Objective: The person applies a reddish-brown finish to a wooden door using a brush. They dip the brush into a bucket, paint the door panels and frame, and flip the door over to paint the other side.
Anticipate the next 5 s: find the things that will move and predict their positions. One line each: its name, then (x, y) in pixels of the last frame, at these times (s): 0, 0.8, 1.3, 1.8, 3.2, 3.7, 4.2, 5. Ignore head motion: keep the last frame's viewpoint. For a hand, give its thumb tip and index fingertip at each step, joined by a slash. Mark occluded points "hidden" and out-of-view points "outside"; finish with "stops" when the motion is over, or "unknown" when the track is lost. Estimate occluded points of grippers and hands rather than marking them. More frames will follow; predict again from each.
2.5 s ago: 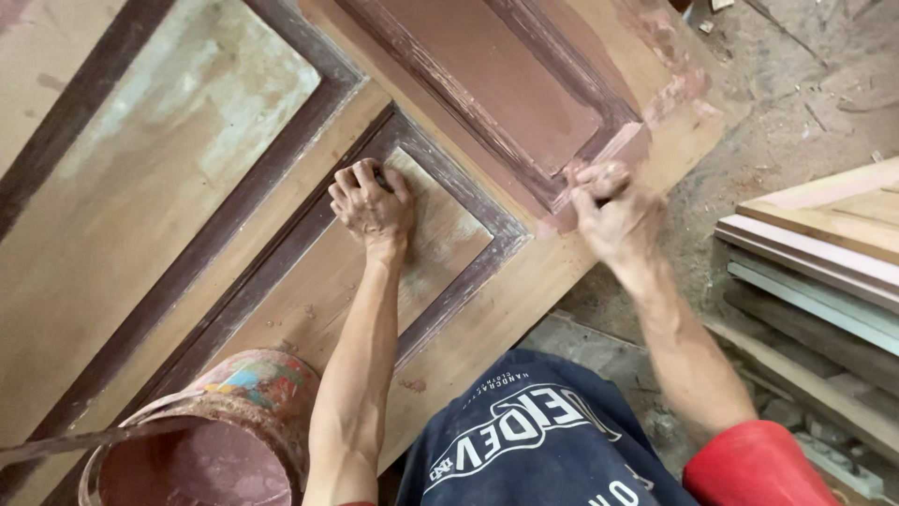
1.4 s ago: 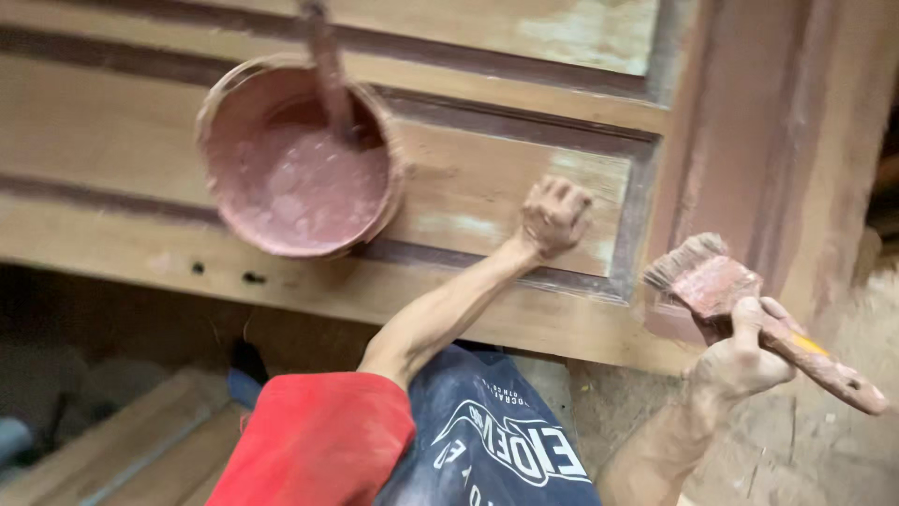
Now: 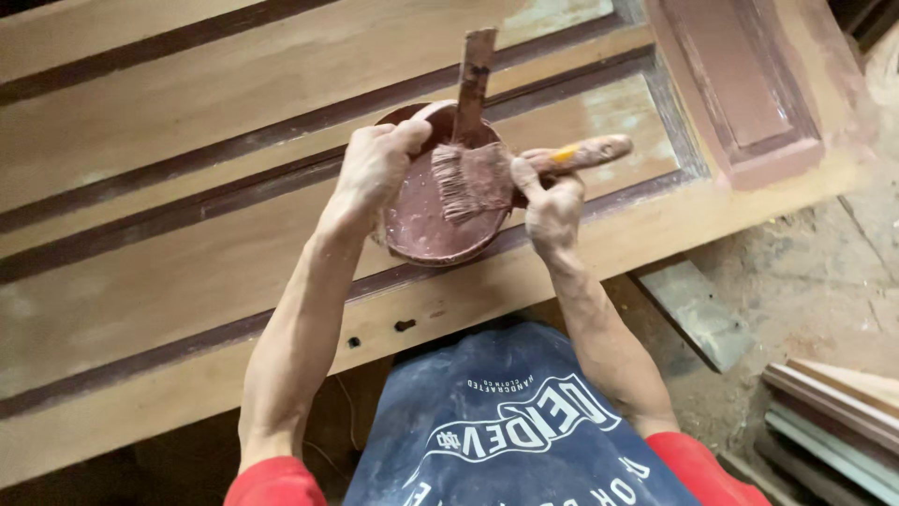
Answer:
paintbrush with wooden handle: (517, 169) (486, 151) (611, 75) (379, 147) hidden (730, 98) (661, 124) (492, 82)
paint-stained plastic bucket: (438, 186) (357, 83) hidden hidden (355, 90) stops
left hand: (419, 133)/(424, 154) outside/(342, 13) unknown
right hand: (521, 159)/(523, 155) (485, 144)/(492, 137) (602, 68)/(604, 70) (384, 142)/(390, 142) unknown

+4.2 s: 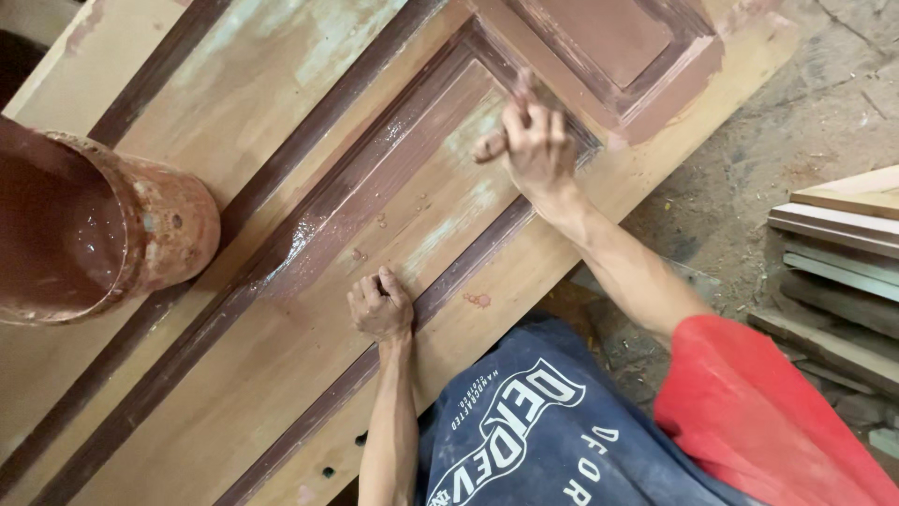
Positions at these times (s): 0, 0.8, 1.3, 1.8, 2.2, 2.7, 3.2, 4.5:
paintbrush with wooden handle: (511, 124) (304, 178) (474, 37) (145, 392) (218, 294) (96, 441) (192, 330) (113, 476)
left hand: (384, 269)/(383, 280) (382, 266)/(380, 277) (379, 269)/(379, 279) (220, 421)/(233, 424) (186, 454)/(195, 466) (198, 450)/(194, 457) (186, 453)/(195, 459) (139, 505)/outside
right hand: (503, 116)/(511, 100) (312, 162)/(327, 163) (459, 27)/(460, 36) (132, 388)/(142, 383) (197, 297)/(205, 292) (103, 437)/(91, 437) (172, 340)/(187, 326) (24, 457)/(22, 444)

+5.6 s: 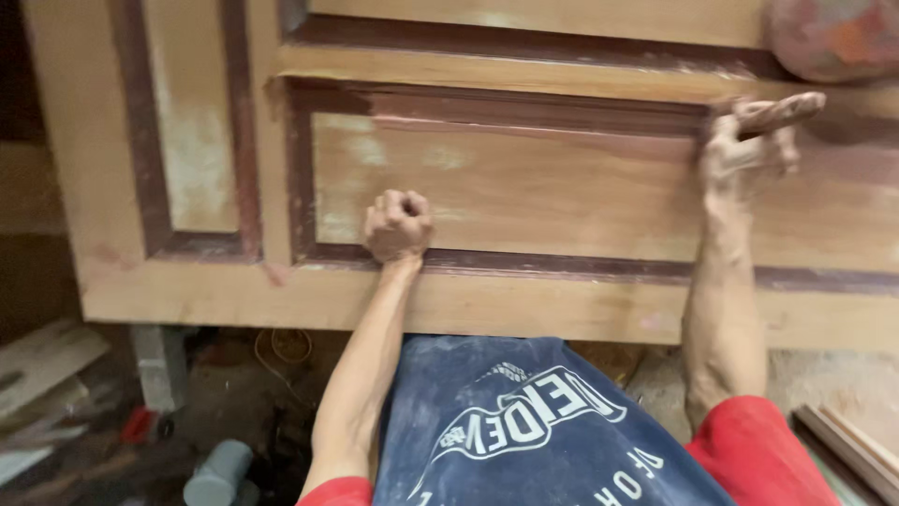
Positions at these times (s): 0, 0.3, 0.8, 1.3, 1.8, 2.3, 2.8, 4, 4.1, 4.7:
paintbrush with wooden handle: (759, 119) (396, 108) (368, 98) (774, 113) (300, 58) (284, 228) (264, 158) (310, 236) (295, 233) (376, 240)
left hand: (409, 194)/(406, 205) (417, 197)/(413, 205) (415, 199)/(411, 208) (408, 193)/(406, 206) (420, 198)/(411, 207) (414, 296)/(409, 300) (236, 234)/(232, 223) (260, 233)/(243, 218) stops
right hand: (752, 106)/(752, 103) (398, 103)/(394, 93) (366, 100)/(360, 86) (755, 111)/(783, 98) (295, 77)/(294, 46) (283, 246)/(280, 232) (249, 169)/(246, 158) (318, 259)/(308, 245) (289, 256)/(281, 245) (364, 260)/(364, 246)

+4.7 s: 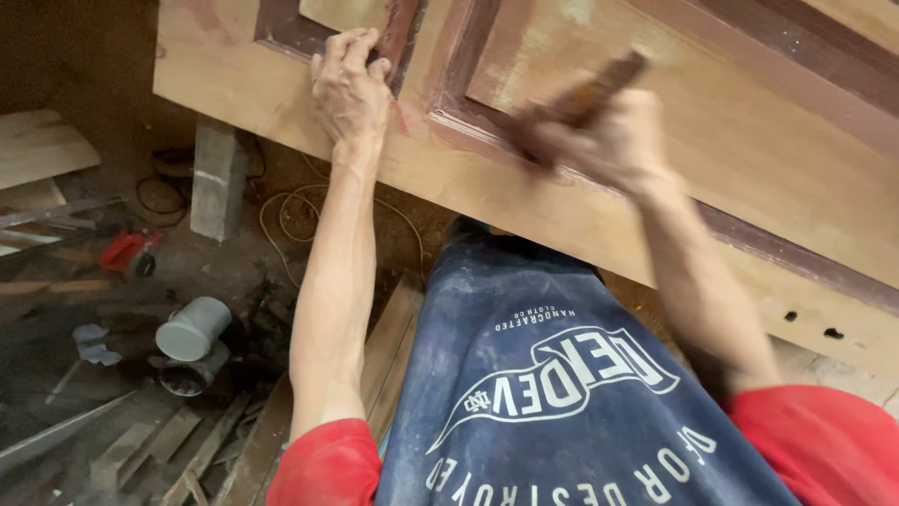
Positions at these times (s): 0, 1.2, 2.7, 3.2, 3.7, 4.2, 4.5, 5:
paintbrush with wooden handle: (573, 107) (549, 182) outside outside (752, 74) (486, 90) (642, 146) outside
left hand: (385, 63)/(372, 35) (376, 65)/(364, 34) (828, 238)/(827, 229) (697, 247)/(690, 243) (582, 197)/(570, 201) (580, 204)/(570, 217) (570, 203)/(563, 217) (678, 223)/(656, 235)
right hand: (547, 127)/(551, 110) (547, 181)/(543, 165) outside unknown

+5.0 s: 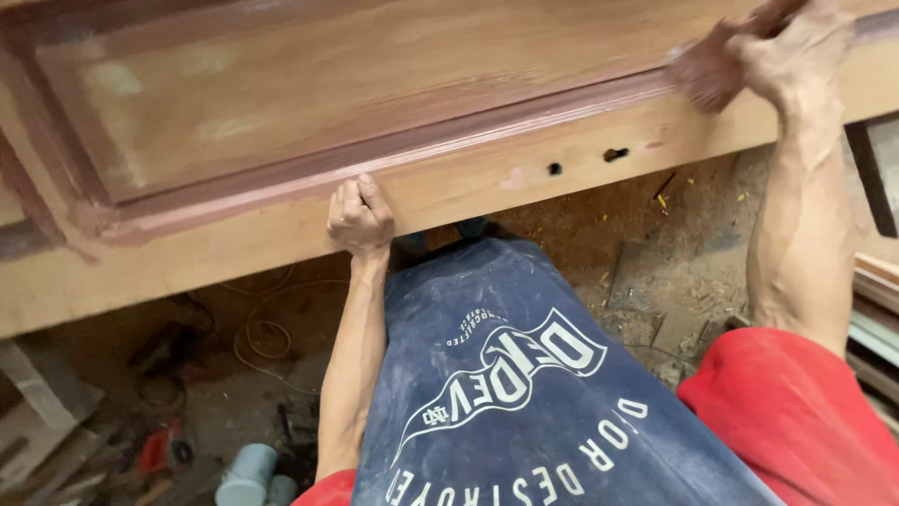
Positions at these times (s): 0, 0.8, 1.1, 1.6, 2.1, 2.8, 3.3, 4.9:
paintbrush with wooden handle: (737, 45) (623, 65) (649, 82) (244, 203) (795, 22) (745, 44) outside outside
left hand: (356, 176)/(363, 195) (337, 188)/(350, 207) (334, 193)/(351, 210) (252, 263)/(283, 269) (485, 155)/(481, 186) (615, 116)/(603, 140) (619, 112)/(608, 135) (731, 69)/(716, 91)
right hand: (740, 44)/(744, 29) (597, 86)/(591, 80) (637, 71)/(639, 87) (261, 212)/(247, 198) (772, 44)/(785, 26) (753, 49)/(757, 32) outside outside

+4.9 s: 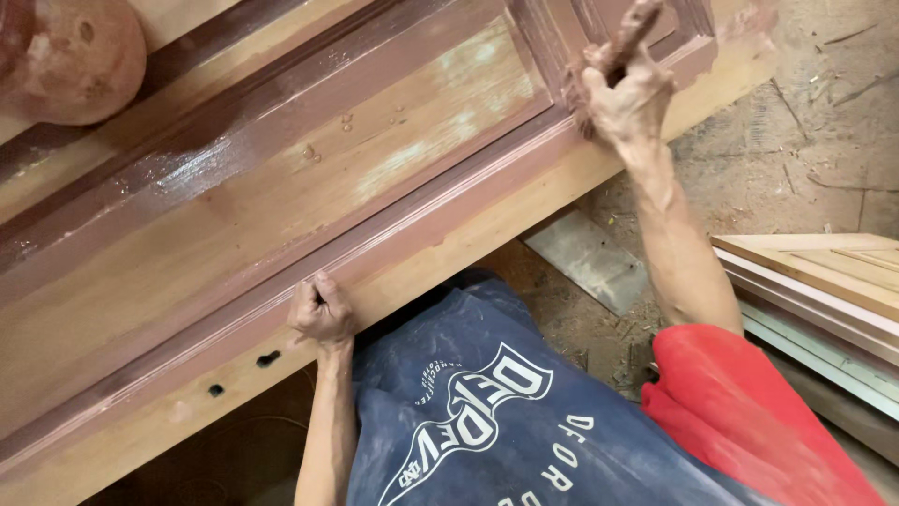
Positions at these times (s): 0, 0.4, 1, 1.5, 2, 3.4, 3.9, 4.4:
paintbrush with wooden handle: (612, 59) (456, 127) (204, 236) (533, 87) (373, 182) hidden (98, 224) (54, 190)
left hand: (319, 275)/(327, 288) (320, 277)/(330, 289) (273, 300)/(281, 303) (254, 302)/(267, 317) (249, 303)/(266, 319) (250, 297)/(263, 310) (138, 358)/(162, 371) (54, 406)/(78, 419)

